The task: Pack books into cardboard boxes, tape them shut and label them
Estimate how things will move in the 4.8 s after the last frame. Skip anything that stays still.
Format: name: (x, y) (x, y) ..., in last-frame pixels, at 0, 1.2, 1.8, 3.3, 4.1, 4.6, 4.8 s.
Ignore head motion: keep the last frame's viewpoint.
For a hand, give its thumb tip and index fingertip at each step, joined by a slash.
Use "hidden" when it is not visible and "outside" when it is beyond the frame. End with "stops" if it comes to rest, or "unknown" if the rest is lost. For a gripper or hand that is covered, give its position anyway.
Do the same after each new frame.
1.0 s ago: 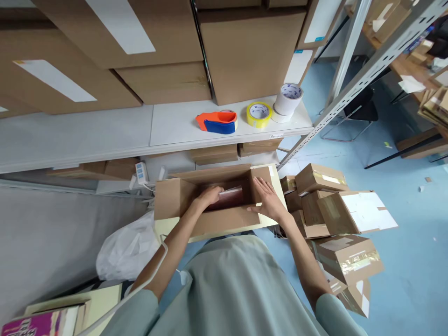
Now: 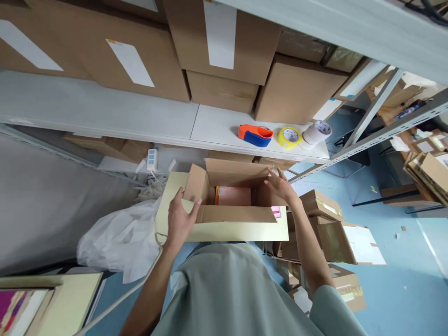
orange and blue tape dispenser: (255, 135) (255, 135) (255, 135) (254, 134) (235, 178) (225, 198) (218, 206)
left hand: (200, 200)/(183, 187) (210, 204)/(203, 187) (209, 193)/(205, 181) (210, 173)/(215, 170) (189, 179)/(196, 164) (195, 193)/(200, 196) (190, 197)/(197, 201)
right hand: (265, 181)/(267, 169) (263, 178)/(263, 177) (266, 190)/(266, 182) (253, 142)/(260, 131) (230, 188)/(238, 178) (223, 209)/(230, 198) (213, 215)/(227, 201)

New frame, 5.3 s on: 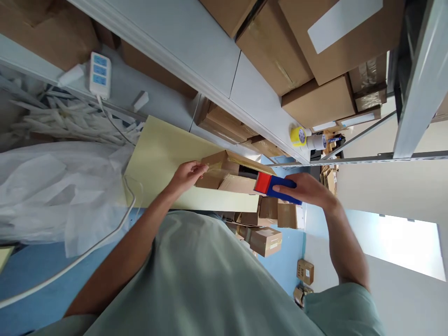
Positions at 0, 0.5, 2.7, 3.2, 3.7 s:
orange and blue tape dispenser: (276, 186) (260, 172) hidden (261, 181) (274, 186)
left hand: (210, 166)/(205, 169) (216, 163)/(213, 167) (231, 172)/(220, 153) (237, 166)/(218, 151) (236, 166)/(217, 150)
right hand: (271, 186)/(288, 195) (255, 170)/(274, 179) unknown

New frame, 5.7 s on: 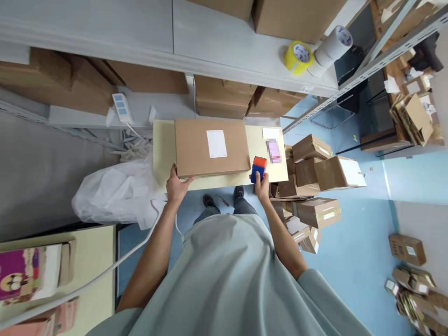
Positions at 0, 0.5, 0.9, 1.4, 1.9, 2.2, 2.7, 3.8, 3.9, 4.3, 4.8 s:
cardboard box with white stickers: (212, 147) (215, 147) (214, 147) (215, 147) (214, 147) (219, 147) (218, 144) (221, 149) (225, 148) (224, 137) (225, 135)
orange and blue tape dispenser: (258, 169) (260, 183) (256, 176) (255, 174) (255, 174) (248, 181) (236, 182) (249, 174) (244, 177) (229, 174) (259, 165)
left hand: (196, 176)/(176, 162) (233, 155)/(223, 140) (249, 155)/(245, 140) (249, 155)/(245, 141) (250, 131)/(238, 120) (250, 138)/(243, 126) (248, 150)/(245, 140) (248, 183)/(250, 174) (245, 178)/(246, 167) (256, 138)/(253, 134) (255, 144)/(255, 142)
right hand: (258, 171)/(257, 173) (257, 189)/(261, 186) (253, 182)/(256, 178) (252, 180)/(255, 177) (252, 180)/(255, 176) (250, 185)/(248, 182) (242, 183)/(236, 185) (252, 179)/(250, 174) (248, 182)/(244, 178) (229, 180)/(225, 181) (258, 169)/(259, 166)

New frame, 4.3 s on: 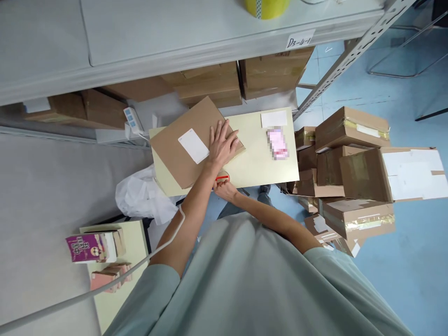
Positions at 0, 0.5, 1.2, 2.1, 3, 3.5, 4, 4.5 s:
cardboard box with white stickers: (196, 145) (197, 141) (205, 145) (206, 139) (204, 145) stops
orange and blue tape dispenser: (221, 178) (255, 165) (254, 172) (267, 171) (262, 170) (261, 169) (257, 173) (260, 173)
left hand: (238, 138)/(238, 130) (239, 145)/(242, 141) (240, 170)/(246, 164) (249, 166)/(252, 163) (243, 178)/(246, 170) (239, 174)/(245, 170) stops
right hand: (219, 186)/(217, 185) (253, 171)/(257, 165) (258, 177)/(256, 171) (266, 176)/(267, 171) (265, 177)/(264, 169) (263, 176)/(264, 165) (259, 176)/(265, 172) (258, 178)/(265, 174)

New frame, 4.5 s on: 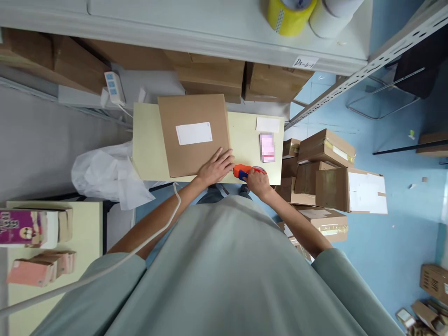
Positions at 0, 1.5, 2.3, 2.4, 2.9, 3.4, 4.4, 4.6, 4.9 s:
cardboard box with white stickers: (195, 135) (195, 137) (194, 136) (195, 136) (195, 137) (196, 140) (178, 142) (178, 142) (187, 141)
orange and blue tape dispenser: (246, 173) (251, 164) (252, 167) (251, 168) (270, 174) (258, 156) outside outside outside
left hand: (227, 171)/(236, 167) (229, 168)/(236, 167) (233, 165)/(239, 162) (233, 165)/(239, 162) (233, 165)/(240, 162) (236, 172)/(240, 165) (163, 69)/(159, 43) (190, 133)/(186, 118) (208, 162)/(208, 152)
right hand: (245, 178)/(251, 175) (251, 170)/(252, 163) (249, 172)/(256, 167) (248, 172)/(255, 169) (261, 175)/(262, 175) (255, 161)/(264, 157) (216, 11)/outside (213, 80)/(213, 73) (225, 109)/(226, 99)

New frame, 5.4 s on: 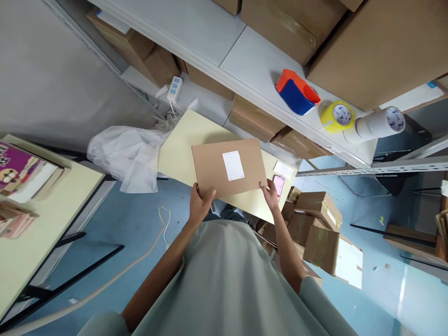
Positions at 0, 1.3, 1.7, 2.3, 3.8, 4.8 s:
left hand: (213, 191)/(200, 180) (210, 157)/(208, 151) (208, 157)/(206, 151) (260, 168)/(265, 159) (275, 170)/(274, 163) (285, 163)/(282, 166)
right hand: (263, 180)/(264, 178) (247, 186)/(244, 192) (246, 185)/(241, 192) (281, 183)/(275, 183) (288, 175)/(286, 177) (294, 171)/(288, 171)

